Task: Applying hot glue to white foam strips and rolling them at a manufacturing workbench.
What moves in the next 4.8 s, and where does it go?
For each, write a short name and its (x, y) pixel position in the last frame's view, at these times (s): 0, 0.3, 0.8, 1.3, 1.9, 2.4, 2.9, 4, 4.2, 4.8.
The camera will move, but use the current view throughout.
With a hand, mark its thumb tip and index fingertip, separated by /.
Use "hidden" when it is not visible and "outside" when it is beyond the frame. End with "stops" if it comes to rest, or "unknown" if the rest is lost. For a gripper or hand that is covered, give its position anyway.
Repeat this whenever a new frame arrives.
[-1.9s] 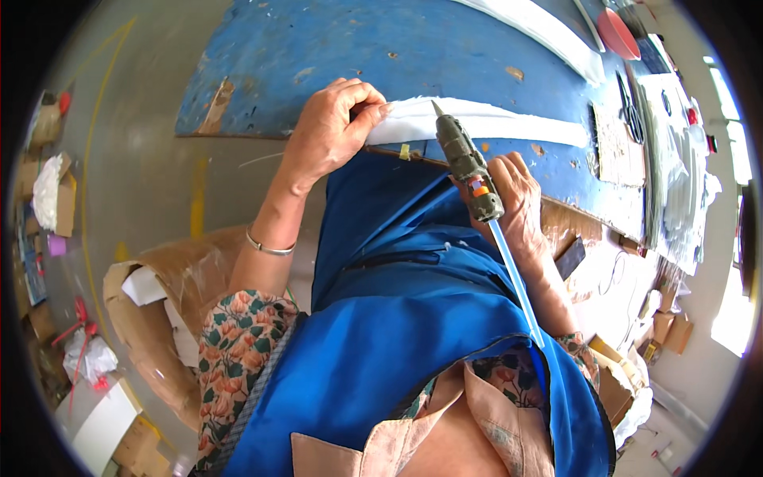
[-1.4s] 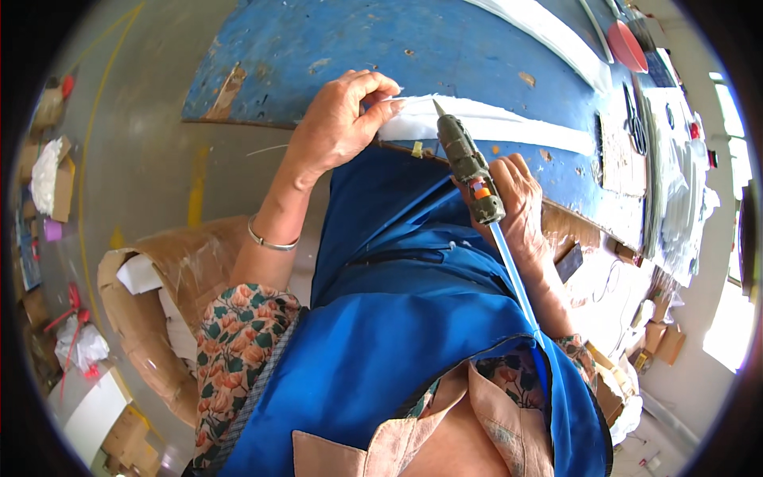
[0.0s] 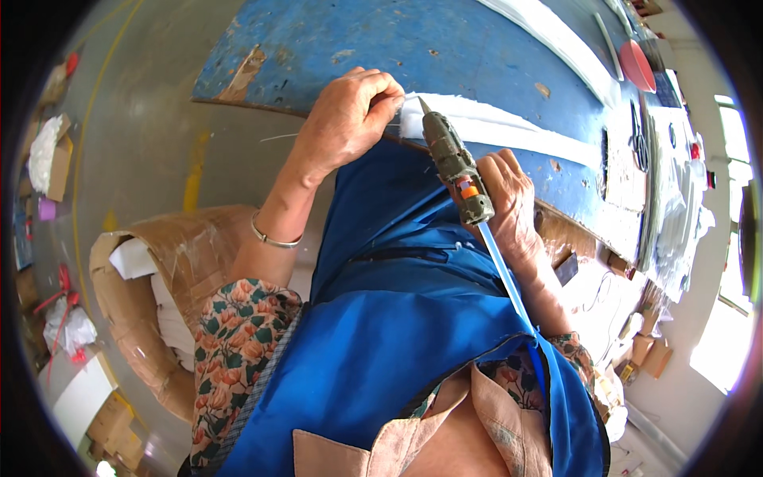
dark green hot glue gun: (454, 162) (450, 161) (449, 162) (641, 178) (627, 198) stops
white foam strip: (503, 128) (502, 127) (502, 125) (502, 130) (501, 134) (500, 133) (503, 135) (509, 143) stops
left hand: (400, 97)/(394, 99) (398, 98)/(395, 102) (391, 99)/(396, 90) (382, 108)/(382, 97) (370, 105)/(369, 96) (390, 116)/(396, 109) (389, 121)/(399, 116) (393, 143)/(402, 136) (380, 140)/(406, 131) (445, 186)/(476, 108)
right hand: (456, 189)/(472, 175) (453, 187)/(468, 173) (444, 186)/(458, 170) (644, 183)/(627, 180) (591, 157)/(585, 161) (593, 151)/(588, 156) (594, 154)/(591, 158) (596, 161)/(592, 164) (590, 158)/(585, 159) (584, 154)/(580, 155)

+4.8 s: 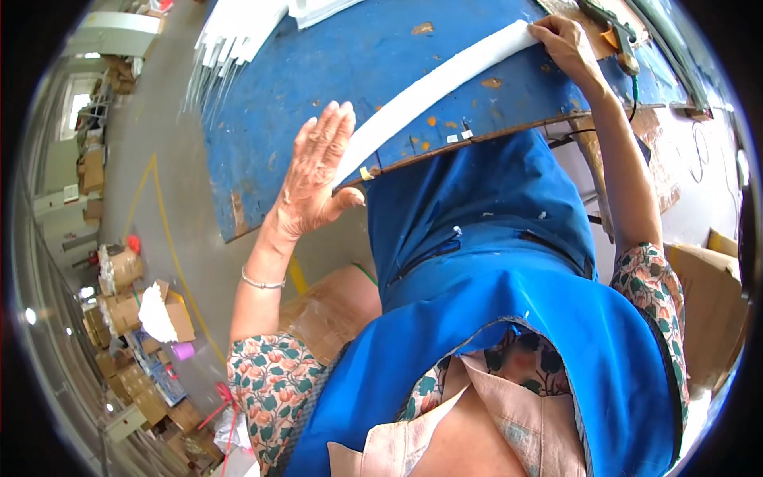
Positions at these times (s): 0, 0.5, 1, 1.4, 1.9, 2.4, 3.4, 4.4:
white foam strip: (427, 89) (427, 89) (436, 83) (435, 85) (425, 90) (447, 110) (461, 111) (438, 124)
left hand: (365, 199)/(348, 114) (370, 177)/(357, 85) (420, 174)/(414, 73) (442, 155)/(435, 64) (420, 103)/(414, 41) (403, 180)/(391, 176) (410, 206)/(421, 207) (396, 207)/(409, 199)
right hand: (534, 25)/(537, 29) (533, 25)/(538, 28) (528, 28)/(532, 29) (531, 29)/(534, 33) (532, 30)/(535, 33) (541, 25)/(541, 35) (407, 190)/(383, 125) (419, 254)/(373, 184)

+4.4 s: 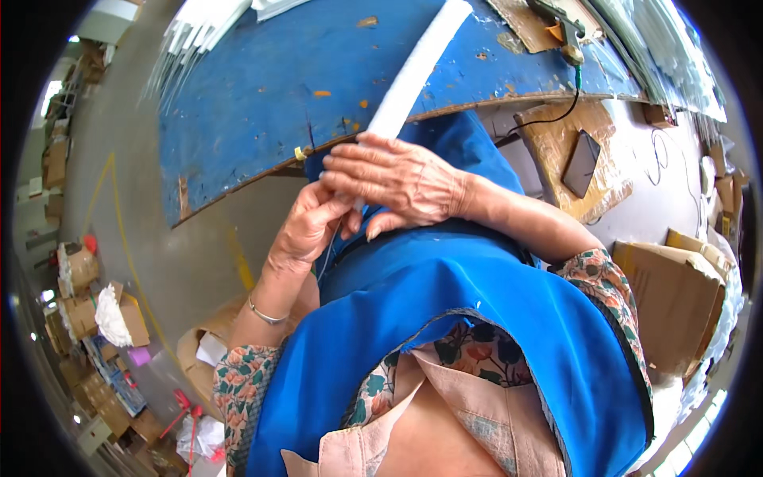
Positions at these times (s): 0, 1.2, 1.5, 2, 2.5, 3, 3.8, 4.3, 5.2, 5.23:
white foam strip: (391, 117) (356, 155) (362, 170) (353, 202) (355, 198) (367, 175) (359, 209) (354, 208) (363, 201) (363, 203)
left hand: (347, 196)/(359, 189) (285, 237)/(271, 192) (364, 206)/(375, 144) (378, 235)/(359, 161) (381, 236)/(355, 135) (381, 190)/(374, 134) (352, 154)/(384, 132) (354, 140)/(380, 116) (391, 162)/(391, 135) (392, 161)/(392, 135)
right hand: (368, 241)/(326, 173) (369, 151)/(355, 135) (351, 227)/(337, 190) (418, 194)/(412, 176) (399, 211)/(389, 182) (395, 185)/(402, 168) (406, 156)/(399, 142) (407, 150)/(405, 141) (426, 118)/(422, 122) (426, 118)/(422, 122)

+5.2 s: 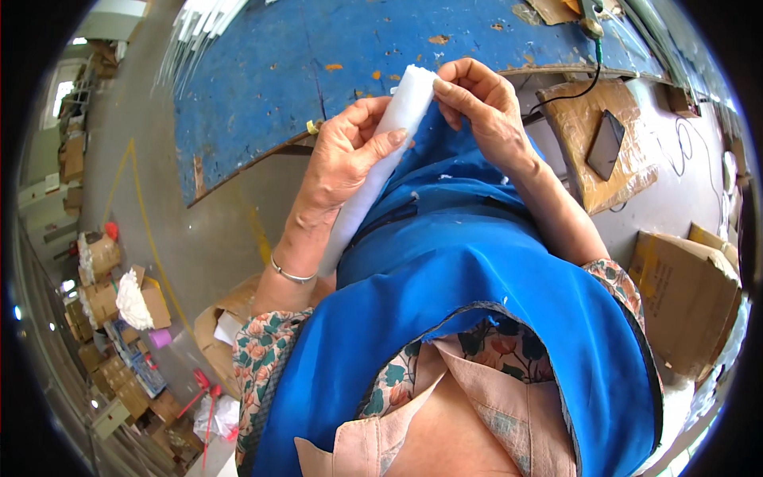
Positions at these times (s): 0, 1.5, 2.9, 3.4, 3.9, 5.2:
dark green hot glue gun: (588, 11) (588, 11) outside (539, 167) (514, 187) (535, 198)
white foam strip: (374, 169) (401, 161) (342, 172) (374, 169) (378, 187) (398, 196)
left hand: (402, 125)/(404, 101) (427, 183)/(429, 131) (382, 209)/(340, 127) (405, 200)/(372, 129) (412, 226)/(376, 130) (424, 234)/(397, 132)
right hand: (437, 82)/(434, 87) (430, 172)/(428, 152) (576, 6)/outside (555, 283)/(530, 165) (517, 262)/(500, 183) (528, 280)/(541, 208)

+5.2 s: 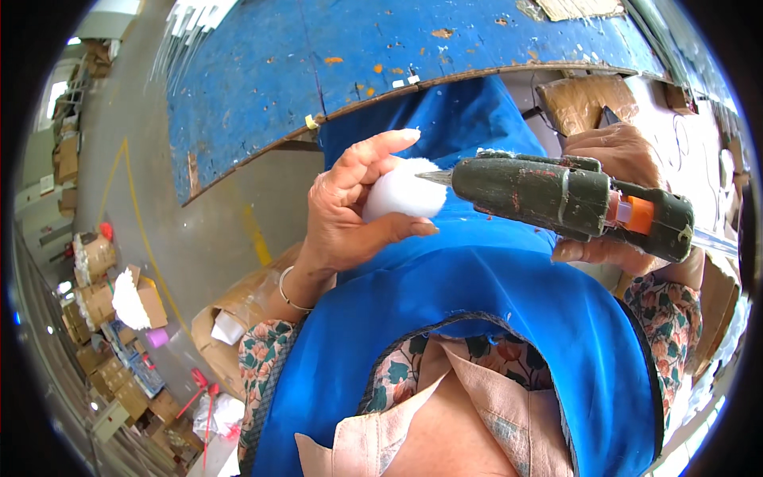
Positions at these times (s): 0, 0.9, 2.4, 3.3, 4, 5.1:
dark green hot glue gun: (554, 199) (558, 206) (598, 17) stops
white foam strip: (404, 193) (403, 186) (408, 122) (408, 127) (394, 136) (421, 121)
left hand: (431, 232)/(403, 126) (429, 229)/(403, 129) (397, 107)/(402, 83) (426, 136)/(409, 99) (411, 127)/(401, 103) (422, 109)/(424, 91)
right hand: (539, 280)/(552, 206) (524, 261)/(525, 204) (444, 105)/(431, 91) (449, 122)/(433, 98) (434, 128)/(428, 110) (450, 92)/(444, 84)

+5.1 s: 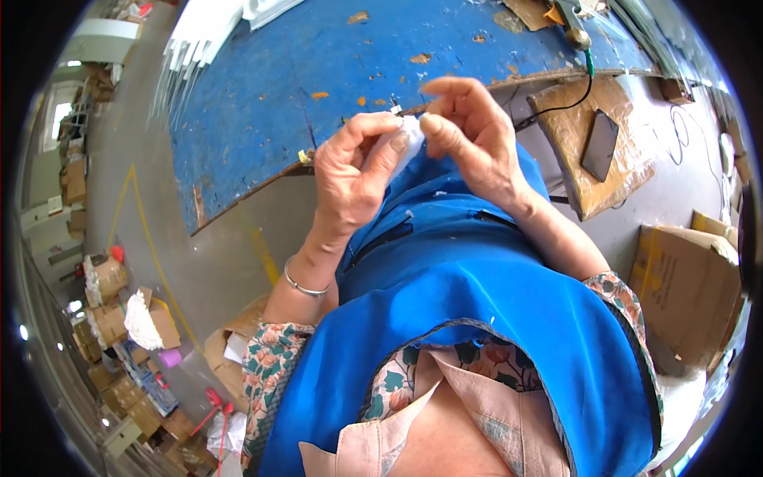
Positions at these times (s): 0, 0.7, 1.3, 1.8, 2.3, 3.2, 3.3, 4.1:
white foam strip: (399, 153) (379, 207) (379, 203) (396, 173) (395, 176) (349, 217) (353, 217) (381, 142)
left hand: (400, 140)/(400, 123) (410, 145)/(406, 123) (409, 154)/(386, 103) (418, 176)/(384, 102) (402, 176)/(401, 165) (404, 183)/(394, 161) (408, 185)/(400, 163) (402, 154)/(375, 125)
right hand: (422, 123)/(419, 114) (432, 125)/(421, 122) (436, 121)/(422, 121) (421, 146)/(426, 145) (428, 137)/(416, 134) (426, 140)/(411, 145) (428, 141)/(417, 150) (391, 124)/(379, 130)

